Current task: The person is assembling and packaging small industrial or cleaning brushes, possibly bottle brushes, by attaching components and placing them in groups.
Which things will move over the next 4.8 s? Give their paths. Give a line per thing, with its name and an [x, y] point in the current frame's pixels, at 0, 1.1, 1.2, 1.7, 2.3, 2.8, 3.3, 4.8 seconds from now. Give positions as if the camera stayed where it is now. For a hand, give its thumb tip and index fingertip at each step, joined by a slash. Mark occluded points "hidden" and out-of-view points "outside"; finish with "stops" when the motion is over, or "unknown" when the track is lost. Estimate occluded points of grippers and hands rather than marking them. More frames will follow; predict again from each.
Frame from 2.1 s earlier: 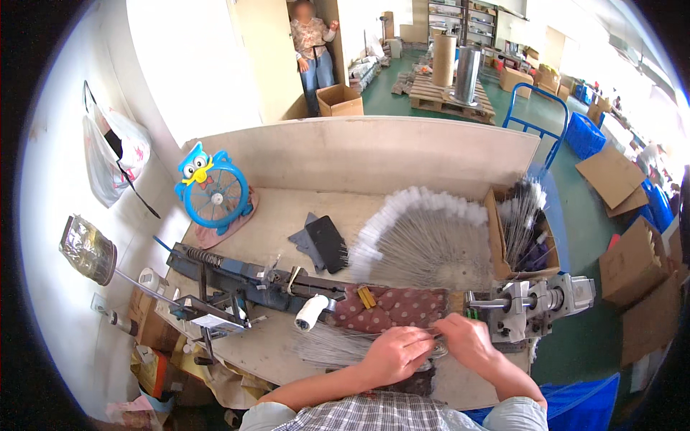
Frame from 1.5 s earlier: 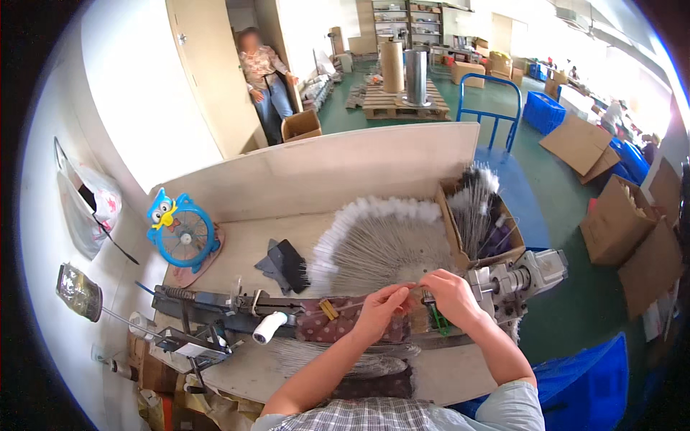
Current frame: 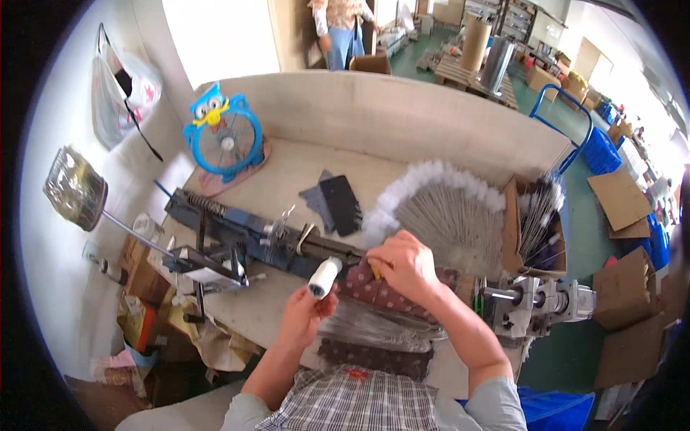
white-wrapped lever handle: [325, 277] [362, 292] [355, 290] stops
small yellow grooved block: [375, 269] [375, 269] [375, 269] [374, 265] [384, 310] [421, 277] [421, 283] [380, 264]
thin wire brush stem: [451, 282] [417, 276] stops
tuft of white bristles: hidden hidden hidden hidden [253, 288] [393, 274] [379, 268] [372, 265]
left hand: [318, 290]/[328, 287] [368, 287]/[369, 291] [372, 299]/[367, 293] [256, 291]/[265, 293] [250, 290]/[255, 293] [391, 280]/[398, 281] [380, 273]/[386, 277] [370, 270]/[375, 265]
right hand: [375, 263]/[374, 259] [388, 276]/[386, 268] [391, 299]/[384, 291] [374, 274]/[377, 251] [393, 313]/[393, 303] [429, 281]/[430, 271] [435, 286]/[433, 275] [390, 279]/[386, 265]

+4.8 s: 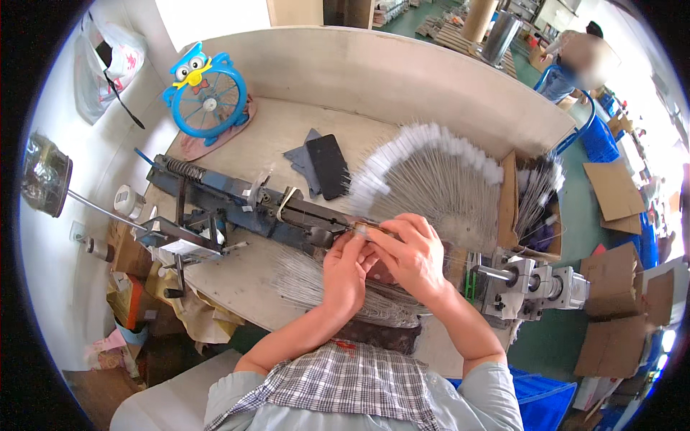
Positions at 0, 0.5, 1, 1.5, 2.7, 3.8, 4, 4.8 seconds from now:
white-wrapped lever handle: [340, 260] [340, 260] [340, 260] [340, 260] [340, 260] [340, 260] [340, 260] [356, 255]
small yellow grooved block: [369, 230] [362, 229] [367, 231] [367, 230] [369, 230] [367, 247] stops
tuft of white bristles: [360, 230] [357, 229] [362, 233] [361, 232] [366, 232] [377, 237] stops
left hand: [358, 236]/[363, 231] [361, 233]/[366, 225] [352, 237]/[362, 230] [357, 238]/[364, 228] [342, 229]/[364, 226] [178, 276]/[190, 274] [152, 272]/[161, 272] [379, 259]/[382, 271]
right hand: [379, 247]/[375, 231] [378, 245]/[369, 227] [379, 246]/[373, 226] [380, 247]/[376, 230] [380, 245]/[382, 229] [414, 296]/[416, 290] [413, 298]/[415, 292] [413, 302]/[407, 294]

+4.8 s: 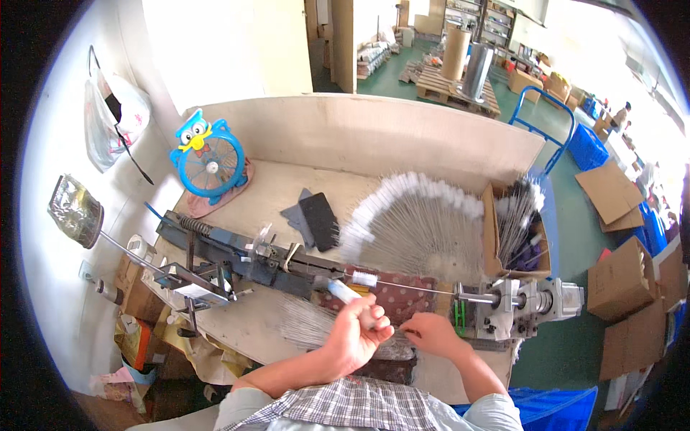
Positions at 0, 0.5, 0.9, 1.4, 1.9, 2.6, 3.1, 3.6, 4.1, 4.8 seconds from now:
white-wrapped lever handle: [347, 294] [292, 284] [292, 284] [292, 284] [310, 290] [330, 296] [333, 302] [333, 302] [333, 302] hidden
small yellow grooved block: [359, 289] [359, 289] [359, 289] [359, 289] [359, 289] [359, 289] [351, 298] [361, 288] [399, 286] [361, 276]
thin wire brush stem: [408, 287] [419, 305] [438, 178] hidden hidden hidden hidden hidden hidden hidden
thin wire brush stem: hidden hidden [415, 232] [373, 281] [411, 287] [393, 281] [393, 281] [393, 281] [393, 281] hidden
tuft of white bristles: [364, 279] [377, 315] [435, 160] hidden hidden hidden hidden hidden hidden hidden
tuft of white bristles: hidden hidden hidden hidden hidden hidden [235, 296] [280, 300] [383, 283] [355, 272]
left hand: [369, 296]/[373, 307] [322, 317]/[339, 334] [437, 298]/[440, 284] [386, 312]/[387, 298] [294, 277]/[327, 295] [346, 305]/[338, 305] [232, 296]/[243, 299] [274, 307]/[278, 309] [379, 287]/[383, 286] [352, 278]/[361, 284]
right hand: [409, 336]/[404, 329] [470, 311]/[464, 303] [464, 278]/[462, 268] [393, 285]/[395, 280] [347, 275]/[346, 273] [361, 297]/[356, 285] [356, 304]/[360, 295] [380, 295]/[377, 284] [407, 287]/[408, 279] [365, 272]/[367, 267]

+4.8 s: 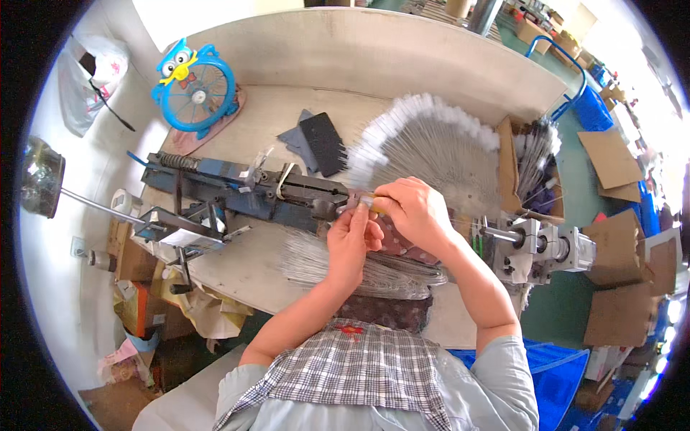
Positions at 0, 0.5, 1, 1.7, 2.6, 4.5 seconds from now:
small yellow grooved block: [378, 206] [374, 204] [372, 202] [371, 202] [368, 205] [364, 214]
left hand: [363, 208]/[372, 216] [350, 207]/[365, 206] [365, 208]/[367, 206] [367, 209]/[366, 212] [366, 213]/[368, 206] [189, 263]/[193, 259]
right hand: [379, 201]/[380, 196] [373, 213]/[377, 193] [385, 216]/[383, 202] [387, 218]/[387, 201] [387, 221]/[385, 203] [355, 293]/[346, 281]

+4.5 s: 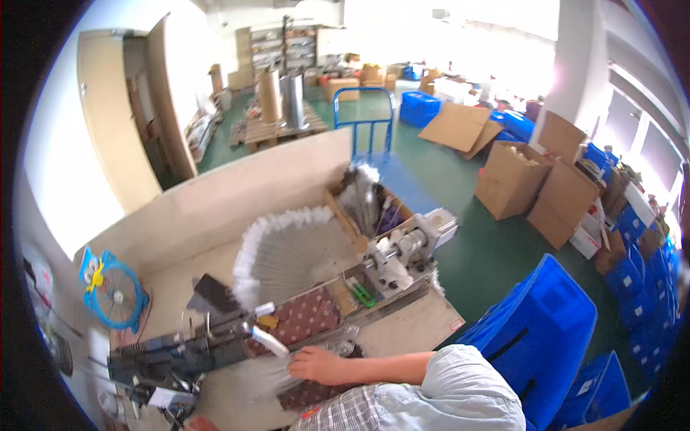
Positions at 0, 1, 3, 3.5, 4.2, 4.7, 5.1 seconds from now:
white-wrapped lever handle: [270, 342] [270, 342] [270, 342] [270, 342] [236, 350] [271, 338] [260, 340]
thin wire brush stem: [313, 288] [313, 288] [291, 282] [270, 248] hidden hidden hidden
thin wire brush stem: hidden hidden hidden [280, 279] [294, 289] [272, 294] [272, 294]
left hand: [186, 428]/[188, 425] [280, 371]/[270, 361] [315, 278]/[317, 271] [304, 296]/[316, 286] [223, 349]/[243, 345] [272, 331]/[279, 332] [280, 341]/[272, 343]
right hand: [310, 377]/[296, 372] [329, 347]/[319, 337] [353, 251]/[346, 244] [333, 283]/[331, 279] [257, 317]/[260, 316] [268, 310]/[263, 307] [278, 326]/[273, 317]

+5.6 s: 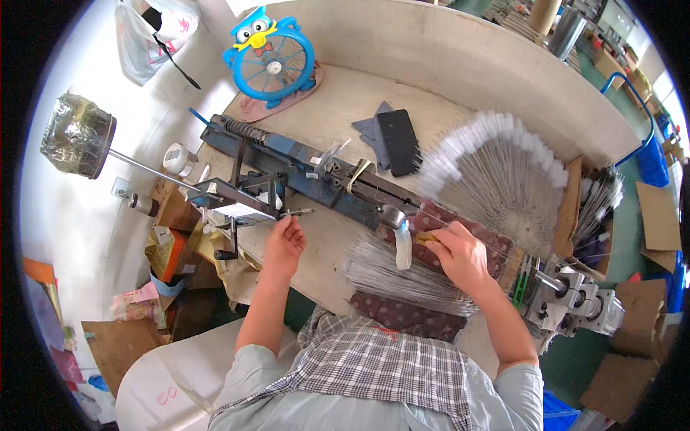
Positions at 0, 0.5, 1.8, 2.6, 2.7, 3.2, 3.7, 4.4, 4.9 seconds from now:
small yellow grooved block: [426, 238] [473, 224] [440, 221] [439, 216] stops
tuft of white bristles: [288, 213] [414, 245] [429, 217] [432, 216] [435, 215] [429, 216] [436, 218] [430, 214] [432, 214]
left hand: [283, 216]/[293, 220] [405, 252]/[409, 254] [419, 215]/[438, 227] [430, 223]/[433, 221] [434, 225]/[435, 223] [424, 219]/[431, 215] [424, 223]/[433, 223] [426, 222]/[433, 218] [425, 220]/[429, 218]
right hand: [430, 245]/[435, 236] [483, 233]/[482, 218] [445, 226]/[443, 218] [448, 235]/[449, 221] [454, 238]/[455, 222] [443, 234]/[445, 216] [443, 231]/[452, 211] [444, 235]/[449, 218] [441, 231]/[446, 216]

